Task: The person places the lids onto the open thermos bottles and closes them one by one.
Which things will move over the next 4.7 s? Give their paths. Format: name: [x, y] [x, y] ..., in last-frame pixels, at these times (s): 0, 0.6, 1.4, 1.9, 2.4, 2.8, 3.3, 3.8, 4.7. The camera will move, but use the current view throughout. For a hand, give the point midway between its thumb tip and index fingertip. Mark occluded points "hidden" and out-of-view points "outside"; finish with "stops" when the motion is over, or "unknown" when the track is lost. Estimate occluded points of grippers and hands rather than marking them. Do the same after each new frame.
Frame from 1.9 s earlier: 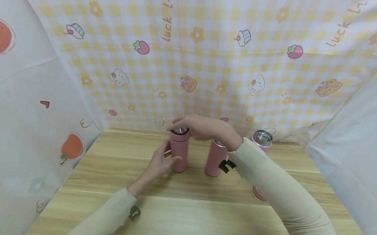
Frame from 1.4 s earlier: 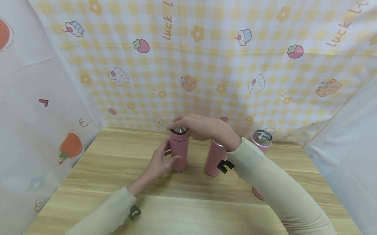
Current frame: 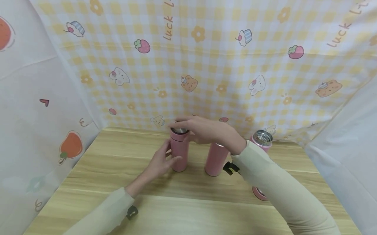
left hand: [176, 148] [165, 154] [180, 180] [199, 169] [209, 159] [212, 153] [214, 153] stops
right hand: [175, 135] [207, 126] [265, 140] [275, 153] [274, 172] [266, 189] [263, 195] [262, 196] [256, 193]

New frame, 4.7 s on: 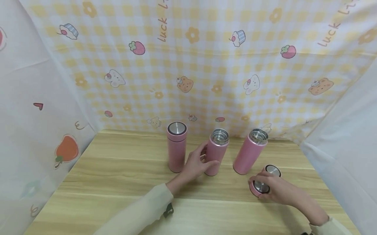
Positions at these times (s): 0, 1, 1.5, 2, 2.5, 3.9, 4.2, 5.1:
pink thermos lid with steel top: [259, 187] [253, 172] [252, 157] [243, 144] [233, 137] [221, 134] stops
right hand: [253, 191] [246, 175] [245, 160] [236, 145] [224, 137] [212, 134] [211, 134] [215, 137]

